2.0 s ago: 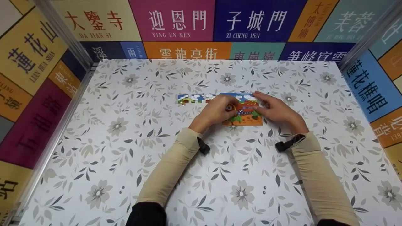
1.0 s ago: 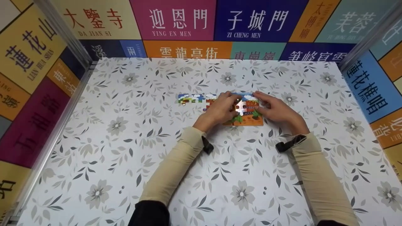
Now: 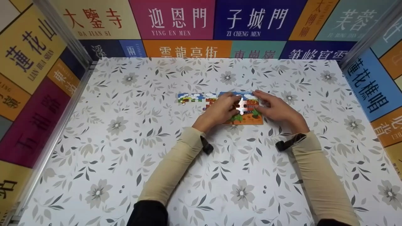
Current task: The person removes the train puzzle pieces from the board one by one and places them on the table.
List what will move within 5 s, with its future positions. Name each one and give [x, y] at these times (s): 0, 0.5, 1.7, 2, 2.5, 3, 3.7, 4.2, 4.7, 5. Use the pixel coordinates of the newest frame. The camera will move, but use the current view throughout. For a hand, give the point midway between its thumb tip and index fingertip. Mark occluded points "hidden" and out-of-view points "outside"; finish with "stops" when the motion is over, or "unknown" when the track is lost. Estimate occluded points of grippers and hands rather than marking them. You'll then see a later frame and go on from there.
red and purple train body puzzle piece: [241, 105] [238, 102] [209, 102] [205, 105] [198, 106] stops
left hand: [245, 102] [240, 97] [212, 96] [205, 98] [200, 102] [200, 106] [200, 107] [201, 107] [224, 105] [239, 105]

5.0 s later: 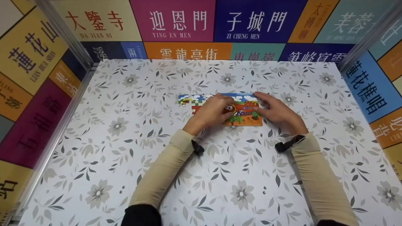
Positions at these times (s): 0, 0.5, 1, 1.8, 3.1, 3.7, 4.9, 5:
train face puzzle piece: [229, 109] [230, 109] [230, 109] [228, 108] [229, 105] [222, 95] [191, 97] [191, 98]
left hand: [239, 107] [242, 109] [240, 108] [233, 105] [232, 103] [224, 93] [194, 94] [193, 96]

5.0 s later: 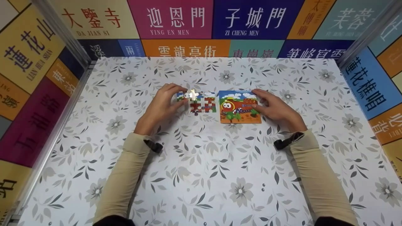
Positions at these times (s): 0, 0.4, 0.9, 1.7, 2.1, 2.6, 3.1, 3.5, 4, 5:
train face puzzle piece: [190, 95] [186, 102] [184, 108] stops
left hand: [191, 94] [187, 101] [186, 107] [184, 107] [185, 107] [187, 105] [211, 105] [228, 110] [246, 111] [259, 112]

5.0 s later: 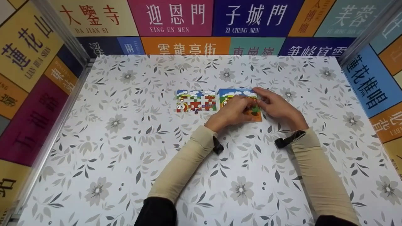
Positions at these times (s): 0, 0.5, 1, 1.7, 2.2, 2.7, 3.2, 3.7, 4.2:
orange corner puzzle piece with cactus: [256, 115] [256, 114] [255, 111] [254, 109] [253, 107] [244, 105] [233, 104] [218, 106] [213, 114]
left hand: [260, 110] [260, 109] [259, 107] [259, 107] [258, 103] [248, 103] [236, 103] [223, 103] [218, 110]

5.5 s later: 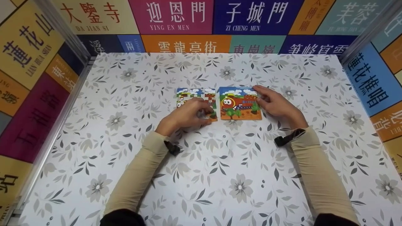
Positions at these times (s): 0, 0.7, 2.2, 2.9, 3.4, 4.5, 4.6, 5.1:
orange and green edge puzzle piece: [241, 115] [241, 115] [241, 114] [241, 112] [239, 112] [233, 108] [231, 108] [218, 105]
left hand: [216, 115] [232, 113] [247, 108] [247, 109] [246, 109] [237, 104] [235, 103] [222, 101]

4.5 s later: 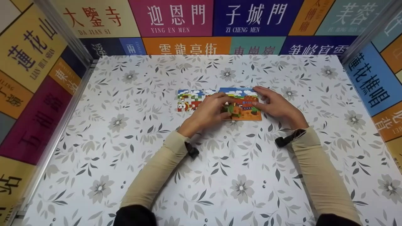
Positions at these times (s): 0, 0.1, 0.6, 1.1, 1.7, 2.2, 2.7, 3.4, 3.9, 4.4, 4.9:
orange and green edge puzzle piece: [234, 109] [232, 109] [219, 106] [209, 105] [201, 109] [199, 115] [198, 118] [198, 118] hidden hidden hidden
left hand: [237, 105] [235, 104] [223, 102] [213, 101] [203, 105] [202, 113] [200, 118] [202, 116] [218, 113] [233, 111] [233, 109]

